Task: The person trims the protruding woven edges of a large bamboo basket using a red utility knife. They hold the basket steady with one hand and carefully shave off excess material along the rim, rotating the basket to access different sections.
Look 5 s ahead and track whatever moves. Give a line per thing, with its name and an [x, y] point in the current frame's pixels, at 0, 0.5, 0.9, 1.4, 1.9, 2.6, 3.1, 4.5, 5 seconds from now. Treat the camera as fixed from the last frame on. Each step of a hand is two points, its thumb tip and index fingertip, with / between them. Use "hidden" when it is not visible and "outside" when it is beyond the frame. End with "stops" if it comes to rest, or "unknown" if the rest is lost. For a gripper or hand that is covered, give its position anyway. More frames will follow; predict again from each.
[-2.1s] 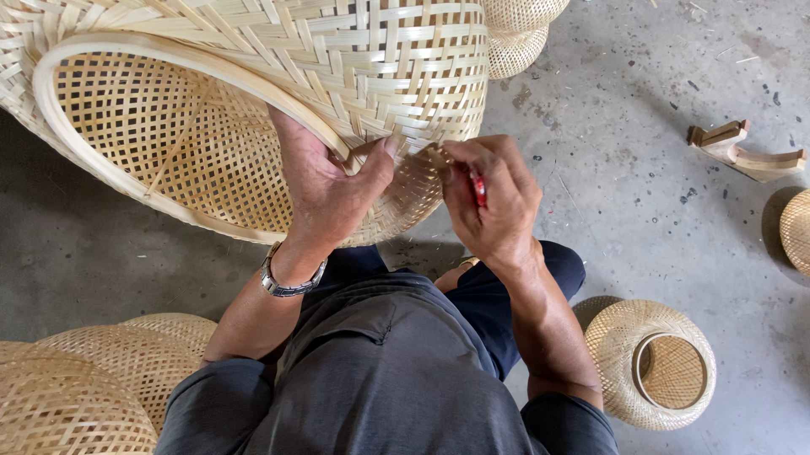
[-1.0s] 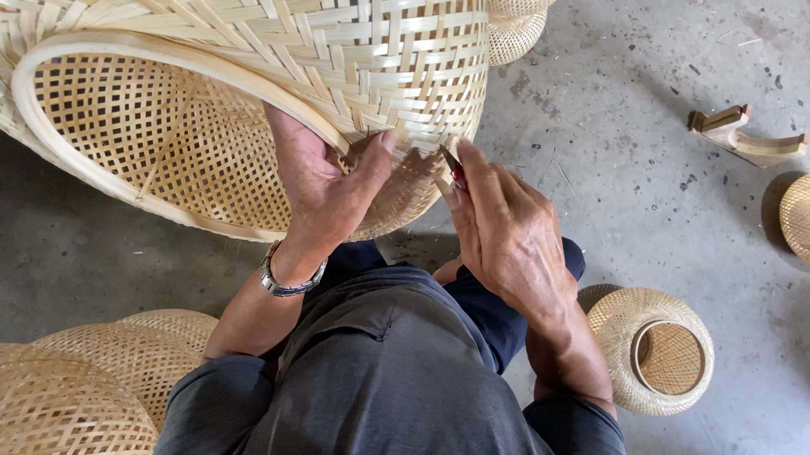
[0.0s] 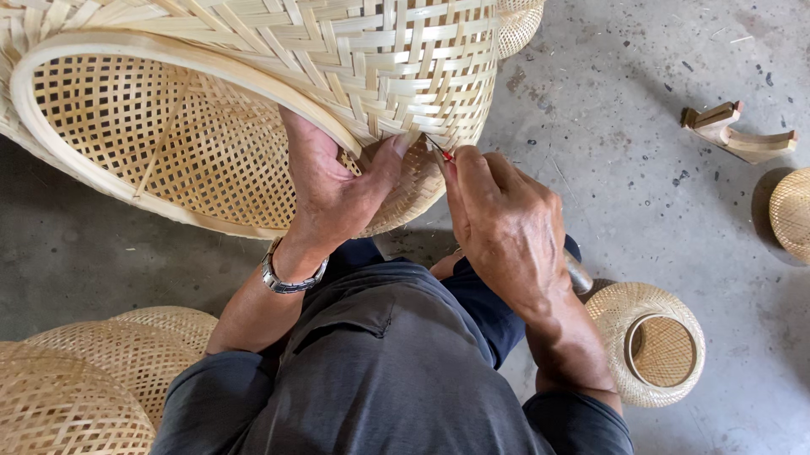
red utility knife: [448, 158] [438, 164] [422, 186] [456, 165] [441, 144] [442, 143] [444, 157] [485, 193] [478, 170]
left hand: [400, 141]/[329, 81] [400, 129]/[306, 72] [398, 129]/[305, 65] [361, 90]/[285, 32] [382, 102]/[313, 48] [385, 115]/[314, 56] [373, 115]/[309, 62] [377, 118]/[312, 62] [370, 112]/[314, 57]
right hand: [444, 171]/[462, 169] [431, 171]/[448, 152] [404, 173]/[421, 122] [450, 170]/[460, 117] [433, 159]/[454, 132] [439, 152]/[454, 134] [435, 162]/[453, 139] [441, 178]/[469, 142] [428, 148]/[442, 114]

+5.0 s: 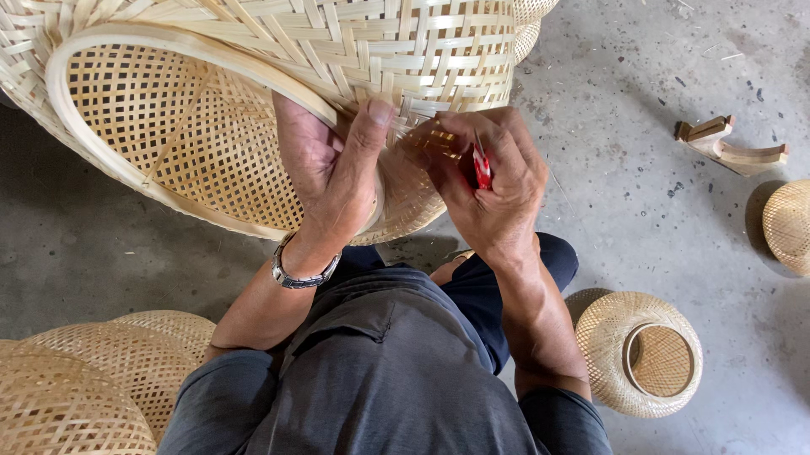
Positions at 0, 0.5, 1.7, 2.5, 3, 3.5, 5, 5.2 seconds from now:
large woven bamboo basket: [266, 99] [269, 99] [287, 98] stops
red utility knife: [482, 171] [481, 167] [464, 162] [469, 150] [508, 192] [472, 201] [527, 179] [513, 175]
left hand: [380, 112]/[326, 59] [386, 112]/[333, 59] [413, 128]/[367, 81] [425, 123]/[372, 83] [425, 131]/[368, 78] [416, 134]/[357, 71] [377, 99]/[357, 38] [391, 100]/[368, 67]
right hand: [434, 149]/[449, 115] [432, 147]/[446, 121] [462, 171]/[475, 157] [464, 162]/[478, 164] [461, 163]/[476, 136] [452, 156]/[449, 135] [489, 150]/[505, 127] [522, 168]/[517, 119]

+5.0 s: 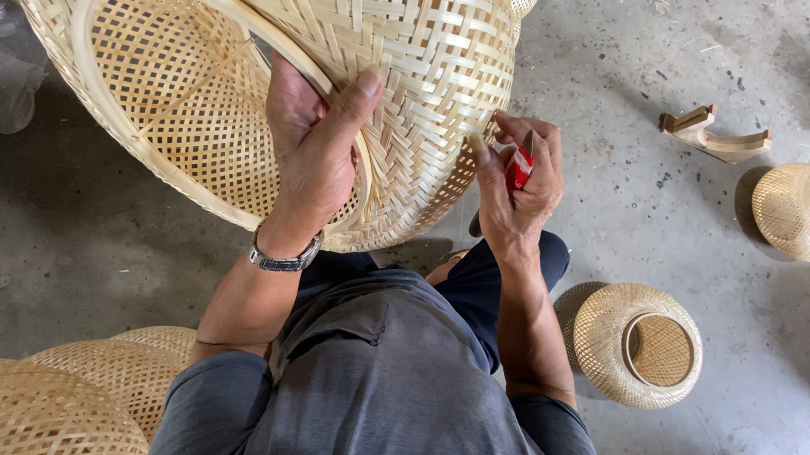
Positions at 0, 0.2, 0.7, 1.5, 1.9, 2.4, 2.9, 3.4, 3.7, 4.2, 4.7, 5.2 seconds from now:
large woven bamboo basket: [278, 96] [275, 97] [275, 95] [278, 98] [282, 96] [287, 92] [304, 100] [307, 103] [305, 105] [299, 104] stops
red utility knife: [519, 168] [506, 164] [467, 152] [557, 162] [566, 141] [484, 177] [492, 203] [476, 183] [484, 178] [478, 185] [474, 175] [471, 172]
left hand: [366, 89]/[344, 28] [380, 91]/[356, 59] [396, 98]/[362, 53] [402, 106]/[373, 61] [385, 88]/[366, 58] [413, 125]/[363, 63] [434, 131]/[400, 97] [431, 136]/[396, 104] [430, 142]/[393, 107] [424, 142]/[386, 107] [429, 146]/[393, 109] [427, 145]/[389, 102]
right hand: [481, 140]/[496, 116] [514, 157]/[508, 108] [445, 173]/[469, 88] [497, 104]/[492, 66] [576, 91]/[592, 62] [479, 181]/[492, 138] [473, 197]/[508, 153] [473, 194]/[481, 174] [484, 187]/[483, 175] [473, 193]/[484, 180] [471, 187]/[488, 164] [471, 184]/[489, 161]

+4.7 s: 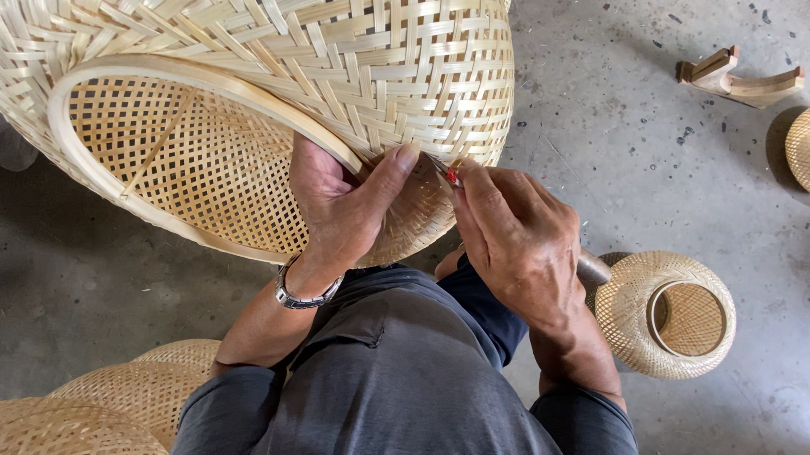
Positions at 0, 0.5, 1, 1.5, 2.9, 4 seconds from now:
red utility knife: [453, 178] [452, 175] [464, 186] [454, 180] [477, 213] [464, 205]
left hand: [404, 152]/[363, 118] [401, 151]/[358, 110] [407, 158]/[358, 118] [405, 155]/[349, 105] [407, 156]/[349, 99] [403, 161]/[354, 107]
right hand: [452, 191]/[465, 166] [453, 186]/[468, 162] [467, 190]/[469, 176] [453, 186]/[472, 160] [455, 180]/[454, 156] [444, 170]/[437, 155]

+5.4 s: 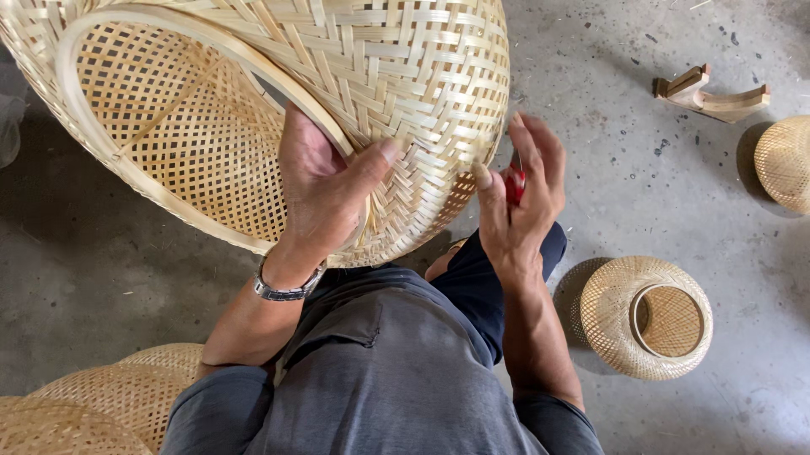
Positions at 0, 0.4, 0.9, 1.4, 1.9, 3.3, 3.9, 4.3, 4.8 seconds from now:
large woven bamboo basket: [268, 106] [268, 98] [263, 89] [264, 90] [260, 93] [262, 99] [261, 97] [261, 97] [248, 99]
red utility knife: [514, 185] [503, 174] [489, 149] [488, 150] [493, 206] [439, 159] [443, 172] [459, 171] [447, 184]
left hand: [390, 146]/[352, 94] [371, 75]/[344, 16] [396, 100]/[355, 41] [390, 99]/[352, 35] [382, 96]/[345, 39] [402, 116]/[342, 48] [389, 115]/[349, 60] [390, 114]/[358, 67] [372, 96]/[339, 56]
right hand: [481, 161]/[513, 126] [457, 160]/[496, 114] [437, 136]/[492, 76] [442, 141]/[486, 87] [518, 138]/[513, 99] [436, 167]/[443, 158] [440, 171]/[441, 167] [458, 168]/[457, 146] [447, 180]/[451, 158]

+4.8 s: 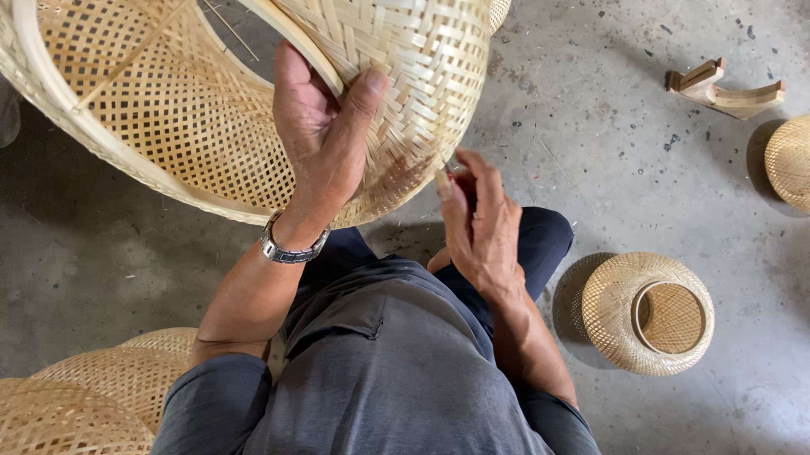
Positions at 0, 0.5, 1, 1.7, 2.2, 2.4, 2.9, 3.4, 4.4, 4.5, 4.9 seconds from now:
red utility knife: [453, 178] [440, 167] [438, 152] [437, 178] [430, 174] [480, 189] [489, 141] [451, 155] [450, 157] [450, 157] [449, 164]
left hand: [378, 86]/[345, 43] [376, 85]/[339, 46] [377, 88]/[339, 46] [377, 97]/[327, 42] [394, 111]/[334, 48] [367, 112]/[337, 68] [378, 72]/[338, 7] [413, 106]/[361, 51] [399, 108]/[368, 75] stops
right hand: [452, 174]/[457, 151] [421, 170]/[433, 150] [431, 159]/[436, 147] [416, 169]/[433, 119] [425, 172]/[431, 134] [504, 135]/[502, 99] [492, 144]/[497, 111] [446, 167]/[460, 134] [449, 169]/[461, 144] [449, 170]/[461, 144] [444, 175]/[458, 149]

